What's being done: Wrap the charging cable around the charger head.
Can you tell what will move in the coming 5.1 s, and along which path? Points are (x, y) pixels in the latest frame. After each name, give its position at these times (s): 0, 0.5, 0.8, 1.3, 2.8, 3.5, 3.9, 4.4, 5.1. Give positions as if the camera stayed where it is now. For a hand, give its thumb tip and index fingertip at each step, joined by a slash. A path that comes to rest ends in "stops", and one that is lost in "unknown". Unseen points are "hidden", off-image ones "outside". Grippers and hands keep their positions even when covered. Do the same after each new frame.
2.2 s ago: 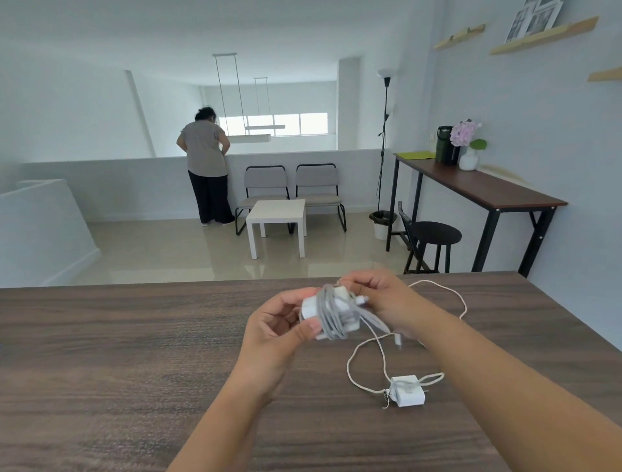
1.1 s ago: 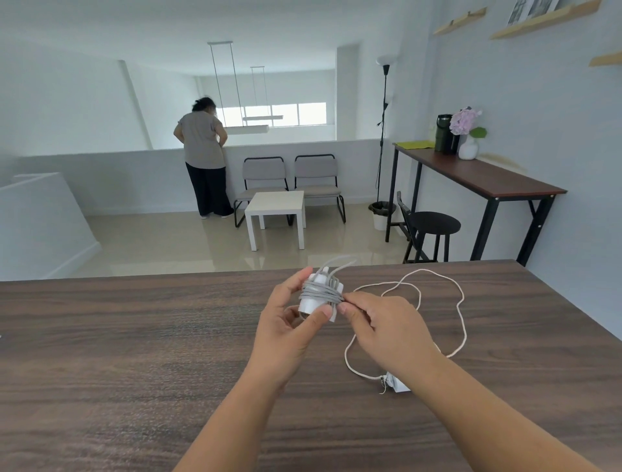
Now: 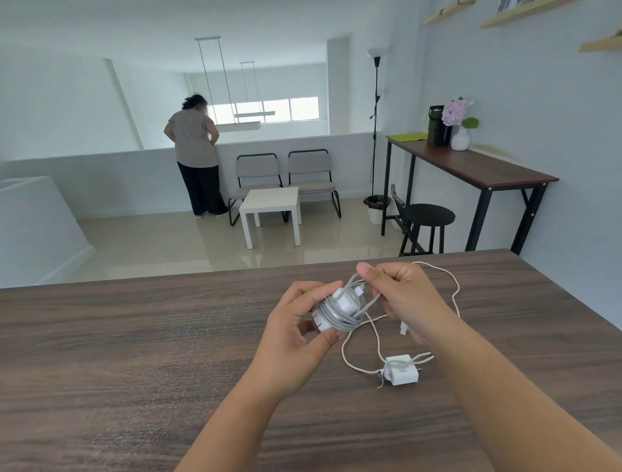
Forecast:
white charger with gray cable: (339, 308) (334, 297) (324, 285) (325, 283) (328, 288) (319, 292) (333, 309) (339, 310) (339, 308)
left hand: (346, 330)/(344, 284) (342, 312)/(324, 272) (328, 297)/(313, 263) (325, 294)/(313, 266) (330, 293)/(324, 276) (317, 302)/(323, 284) (333, 323)/(331, 289) (350, 321)/(343, 297) (341, 322)/(331, 292)
right hand: (358, 262)/(377, 296) (356, 297)/(362, 311) (342, 296)/(345, 270) (348, 284)/(345, 276) (328, 312)/(360, 306) (359, 311)/(360, 319) (360, 315)/(366, 320) (343, 316)/(348, 315) (363, 295)/(367, 299)

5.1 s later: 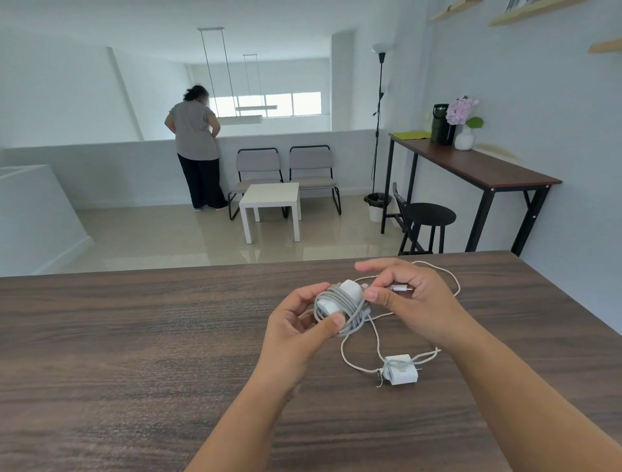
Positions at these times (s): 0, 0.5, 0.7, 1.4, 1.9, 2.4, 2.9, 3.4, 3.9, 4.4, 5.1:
white charger with gray cable: (341, 307) (341, 309) (346, 306) (334, 310) (327, 307) (312, 295) (320, 306) (324, 313) (330, 310) (334, 316) (344, 315)
left hand: (343, 321)/(333, 290) (345, 324)/(333, 285) (345, 308)/(344, 290) (351, 310)/(342, 291) (339, 310)/(326, 283) (306, 287)/(317, 283) (321, 298)/(323, 285) (336, 322)/(325, 291) (344, 327)/(323, 290) (348, 332)/(332, 298) (352, 335)/(346, 310)
right hand: (366, 294)/(370, 299) (366, 290)/(370, 298) (372, 291)/(377, 298) (360, 318)/(369, 311) (388, 313)/(379, 306) (345, 359)/(332, 341) (351, 323)/(343, 317) (356, 289)/(346, 291) (362, 292)/(366, 283) (367, 296)/(359, 291) (372, 293)/(371, 295)

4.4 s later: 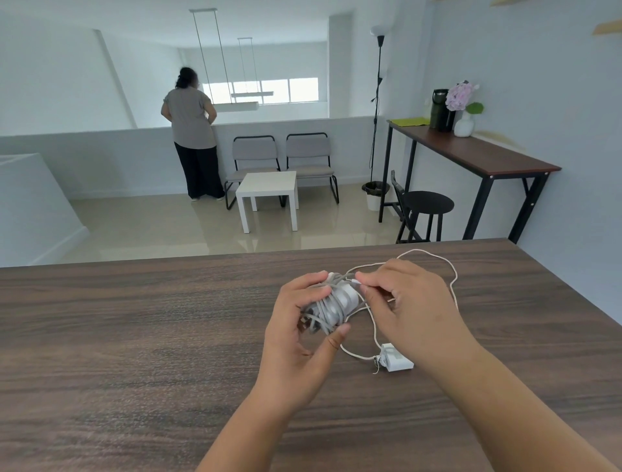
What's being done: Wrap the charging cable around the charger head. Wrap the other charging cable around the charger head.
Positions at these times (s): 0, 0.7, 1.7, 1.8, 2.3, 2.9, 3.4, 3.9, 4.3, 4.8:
white charger with gray cable: (330, 305) (341, 304) (343, 315) (340, 314) (349, 333) (336, 321) (325, 346) (307, 358) (301, 355) (301, 355)
white charger with white cable: (395, 358) (395, 358) (395, 358) (395, 358) (395, 358) (395, 358) (395, 358) (386, 350) (384, 344) (406, 412)
left hand: (345, 320)/(327, 286) (348, 323)/(342, 298) (352, 337)/(336, 296) (348, 337)/(331, 295) (356, 355)/(342, 311) (344, 345)/(320, 309) (331, 362)/(313, 336) (314, 374)/(309, 353) (358, 379)/(357, 376) (368, 353)/(377, 347)
right hand: (364, 284)/(355, 279) (369, 281)/(368, 283) (367, 279)/(346, 282) (378, 273)/(348, 287) (368, 307)/(369, 313) (367, 288)/(373, 295) (373, 316)/(368, 328) (396, 376)/(379, 345) (388, 367)/(390, 332) (388, 389)/(393, 365)

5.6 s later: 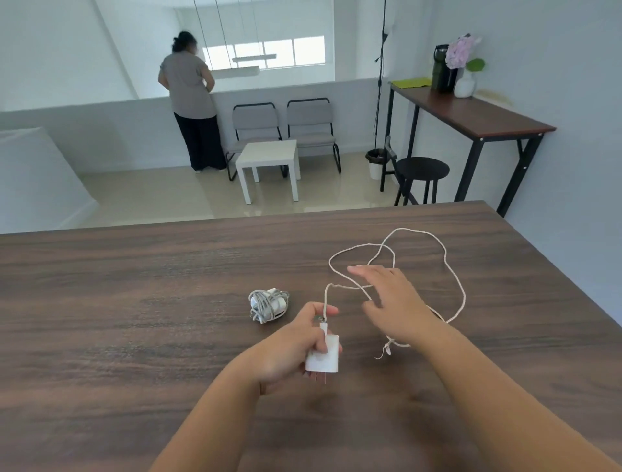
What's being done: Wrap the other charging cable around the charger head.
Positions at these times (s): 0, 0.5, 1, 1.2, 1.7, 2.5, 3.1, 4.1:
white charger with white cable: (323, 353) (333, 329) (339, 302) (344, 314) (330, 309) (320, 257) (305, 250) (358, 269)
left hand: (322, 349)/(341, 317) (323, 314)/(306, 280) (322, 279)/(305, 259) (333, 293)/(316, 270) (333, 306)/(333, 273) (326, 275)/(317, 247) (303, 257)/(291, 245) (338, 292)/(335, 265)
right hand: (368, 302)/(348, 268) (345, 290)/(333, 281) (341, 313)/(351, 323) (348, 300)/(352, 307) (338, 280)/(342, 268) (334, 263)/(326, 261) (332, 296)/(330, 301) (340, 276)/(346, 268)

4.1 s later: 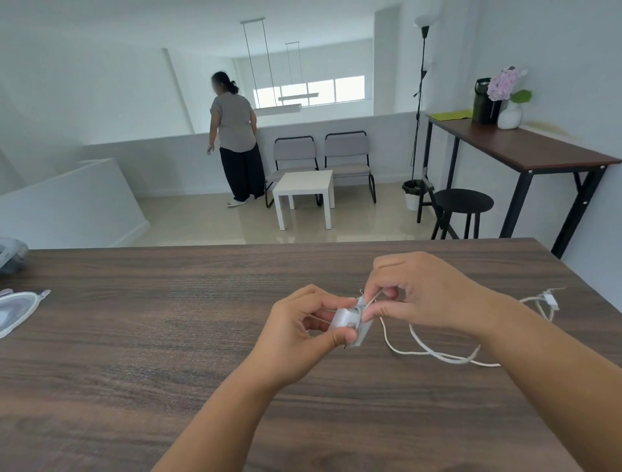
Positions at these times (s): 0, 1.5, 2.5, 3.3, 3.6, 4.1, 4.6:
white charger with white cable: (351, 325) (339, 292) (308, 276) (346, 327) (348, 288) (324, 264) (326, 274)
left hand: (356, 333)/(354, 303) (342, 294)/(337, 271) (303, 271)/(296, 260) (343, 332)/(350, 274) (348, 295)/(338, 249) (321, 266)/(308, 248) (332, 281)/(316, 258)
right hand: (358, 316)/(366, 307) (364, 309)/(364, 321) (345, 335)/(372, 345) (369, 281)/(353, 277) (366, 290)/(353, 288) (348, 307)/(330, 303) (347, 311)/(363, 325)

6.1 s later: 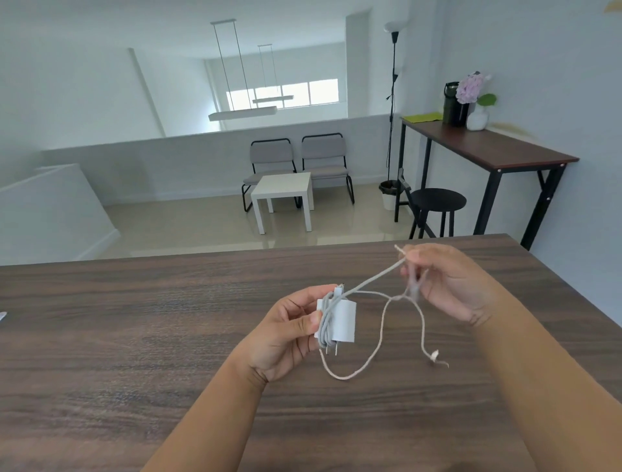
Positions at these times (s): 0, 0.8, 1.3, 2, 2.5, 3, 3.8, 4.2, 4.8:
white charger with white cable: (336, 320) (338, 282) (332, 274) (321, 256) (310, 270) (357, 307) (343, 278) (353, 301) (339, 275)
left hand: (330, 319)/(344, 292) (333, 290)/(346, 249) (326, 274)/(329, 257) (318, 260)/(316, 243) (312, 274)/(297, 249) (356, 316)/(342, 250) (345, 293)/(343, 259) (350, 309)/(360, 278) (337, 280)/(330, 260)
right hand: (406, 262)/(408, 271) (394, 278)/(394, 286) (372, 277)/(360, 259) (339, 295)/(337, 252) (343, 294)/(347, 306) (357, 268)/(367, 277) (367, 288)/(374, 299) (366, 273)/(371, 282) (346, 284)/(332, 294)

